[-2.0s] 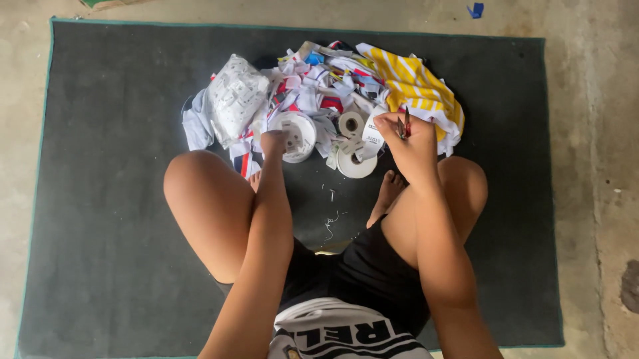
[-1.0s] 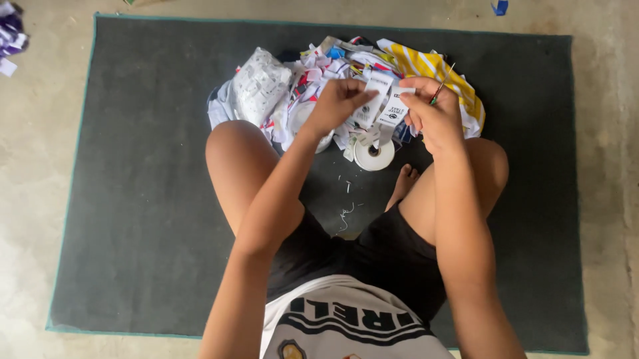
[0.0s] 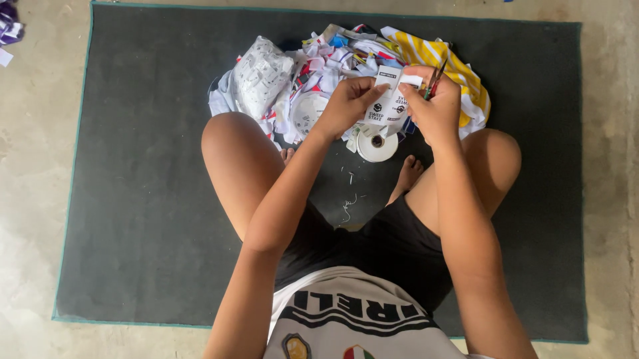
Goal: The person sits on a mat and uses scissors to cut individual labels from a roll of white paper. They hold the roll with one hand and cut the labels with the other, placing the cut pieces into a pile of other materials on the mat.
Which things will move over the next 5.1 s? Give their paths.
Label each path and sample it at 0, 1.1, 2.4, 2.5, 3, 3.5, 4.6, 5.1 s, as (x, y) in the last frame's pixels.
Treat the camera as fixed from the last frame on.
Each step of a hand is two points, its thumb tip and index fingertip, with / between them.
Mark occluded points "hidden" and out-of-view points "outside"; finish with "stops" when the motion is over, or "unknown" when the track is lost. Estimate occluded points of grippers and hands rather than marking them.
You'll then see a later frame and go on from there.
small thread snips with red and green handles: (434, 80) (454, 74) (464, 73) (464, 73) (462, 76) (469, 75) (473, 78) (422, 86)
white printed label strip on a roll: (399, 104) (397, 97) (396, 97) (396, 97) (399, 99) (405, 97) (400, 72) (382, 95)
white printed label piece: (381, 95) (374, 92) (374, 91) (374, 91) (379, 95) (381, 98) (360, 68) (363, 80)
left hand: (383, 87)/(385, 99) (386, 105)/(385, 92) (385, 105)/(376, 100) (385, 104)/(375, 100) (388, 107)/(389, 97) (384, 90)/(377, 105) (368, 75)/(368, 66) (371, 87)/(368, 89)
right hand: (403, 84)/(405, 70) (416, 74)/(411, 64) (420, 76)/(417, 65) (419, 75)/(419, 66) (416, 78)/(419, 67) (422, 73)/(426, 64) (424, 75)/(434, 68) (383, 104)/(389, 61)

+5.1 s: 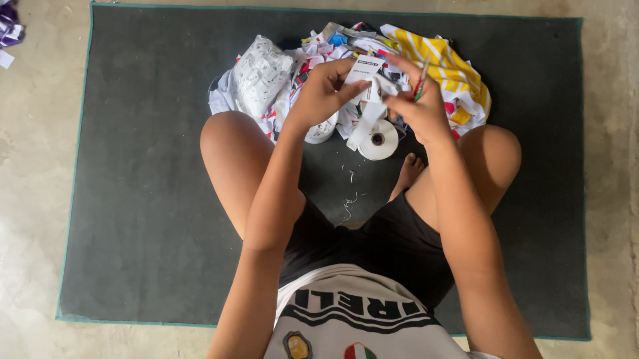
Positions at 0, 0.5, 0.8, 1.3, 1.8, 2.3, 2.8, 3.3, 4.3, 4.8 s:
small thread snips with red and green handles: (421, 82) (417, 83) (427, 77) (430, 83) (430, 81) (419, 87) (456, 68) (444, 66) (402, 90) (394, 94)
white printed label strip on a roll: (381, 92) (374, 93) (385, 87) (387, 88) (383, 79) (366, 112) (391, 85) (386, 110) (367, 93) (375, 99)
white printed label piece: (361, 76) (347, 65) (328, 80) (314, 103) hidden hidden hidden hidden hidden hidden
left hand: (369, 83)/(367, 85) (356, 68)/(350, 82) (329, 90)/(325, 97) (325, 100)/(309, 106) (378, 78)/(374, 59) (355, 84)/(354, 69) (373, 89)/(372, 69) (388, 113)/(399, 78) (371, 102)/(367, 63) (376, 106)/(377, 70)
right hand: (382, 101)/(388, 57) (386, 103)/(388, 100) (393, 93)/(392, 87) (397, 97)/(397, 90) (394, 95)/(396, 95) (389, 94)/(384, 83) (412, 71)/(409, 48) (411, 79)/(420, 73) (397, 95)/(415, 106) (397, 100)/(406, 107)

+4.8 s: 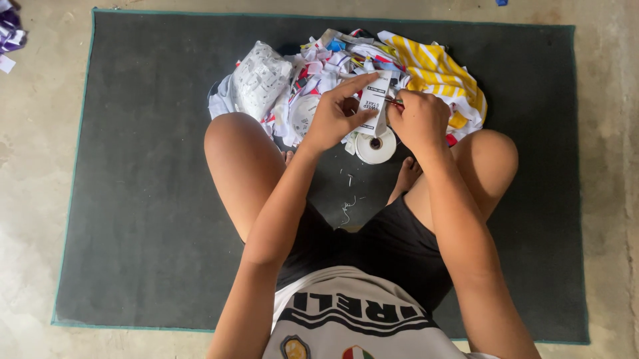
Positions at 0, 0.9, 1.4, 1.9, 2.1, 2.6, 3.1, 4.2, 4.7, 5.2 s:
small thread snips with red and green handles: (391, 100) (389, 101) (387, 100) (387, 102) (387, 102) (387, 101) (415, 79) (413, 87) (371, 120) (409, 100)
white printed label strip on a roll: (373, 104) (373, 104) (374, 104) (375, 106) (375, 106) (377, 89) (380, 92) (380, 99) (353, 97) (364, 97)
left hand: (374, 111)/(375, 76) (374, 112)/(376, 76) (375, 114)/(378, 78) (377, 115)/(379, 81) (378, 115)/(380, 81) (374, 114)/(376, 77) (375, 118)/(379, 77) (368, 81)/(364, 77) (358, 92)/(359, 56) (372, 104)/(371, 53)
right hand: (395, 105)/(404, 112) (393, 106)/(400, 110) (392, 105)/(399, 112) (393, 107)/(398, 114) (394, 106)/(398, 113) (391, 107)/(401, 112) (394, 91)/(388, 86) (392, 93)/(388, 91) (358, 131)/(350, 126) (393, 104)/(405, 112)

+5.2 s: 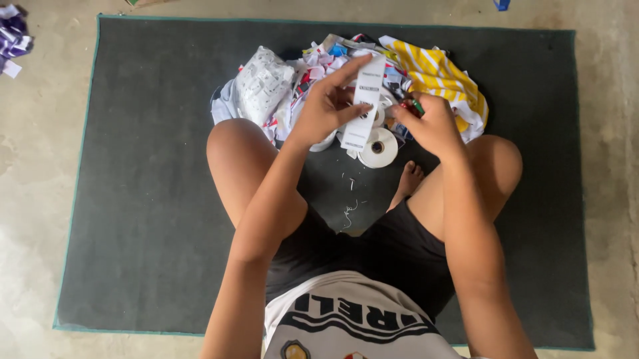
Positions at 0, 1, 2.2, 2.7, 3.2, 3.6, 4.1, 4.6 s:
small thread snips with red and green handles: (409, 105) (394, 112) stops
white printed label strip on a roll: (364, 102) (376, 107) stops
left hand: (372, 109)/(371, 59) (378, 120)/(385, 71) stops

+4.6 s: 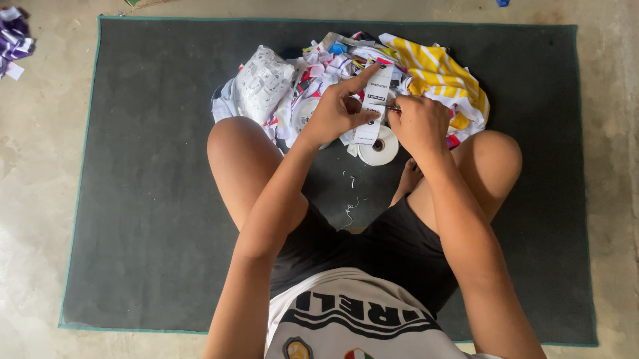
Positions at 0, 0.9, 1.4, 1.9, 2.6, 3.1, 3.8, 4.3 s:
small thread snips with red and green handles: (389, 107) (389, 109) (416, 93) (423, 76) (436, 78) (433, 84) (426, 76) (391, 99)
white printed label strip on a roll: (374, 104) (379, 89) (375, 81) (389, 92) (398, 91) (395, 95) (390, 88) (365, 88)
white printed label piece: hidden (369, 128) (365, 123) (356, 128) hidden hidden hidden hidden
left hand: (378, 116)/(380, 66) (378, 118)/(382, 69) (371, 113)/(371, 64) (363, 120)/(363, 66) (302, 123)/(297, 116) (293, 131)/(286, 127) (386, 62)/(385, 47) (364, 79)/(354, 38)
right hand: (397, 109)/(401, 114) (395, 111)/(395, 111) (401, 91)/(414, 98) (394, 87)/(398, 92) (405, 87)/(410, 90) (403, 92)/(406, 93) (398, 84)/(405, 89) (369, 112)/(393, 119)

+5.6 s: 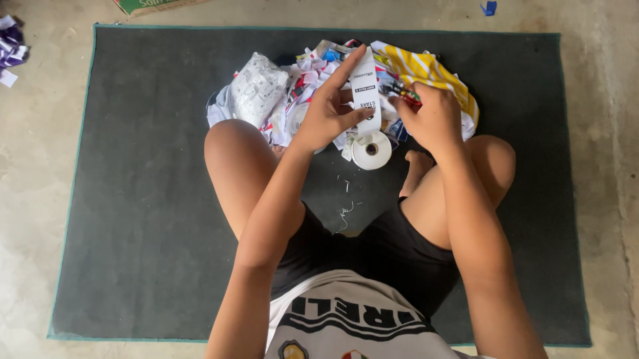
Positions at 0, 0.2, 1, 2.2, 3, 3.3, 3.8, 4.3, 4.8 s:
small thread snips with red and green handles: (404, 95) (397, 99) (397, 106) (392, 109) stops
white printed label strip on a roll: (364, 90) (365, 99) (372, 114) (373, 120) (373, 120) (374, 119) (374, 120) (375, 120) (377, 99)
left hand: (373, 112)/(364, 50) (370, 110)/(364, 51) (378, 119)/(383, 72) (376, 129)/(386, 79) (377, 130)/(389, 76) (374, 129)/(383, 81) (374, 130)/(385, 83) (378, 130)/(389, 79) (381, 132)/(391, 81)
right hand: (394, 98)/(415, 107) (388, 100)/(404, 99) (397, 101)/(410, 114) (399, 107)/(408, 119) stops

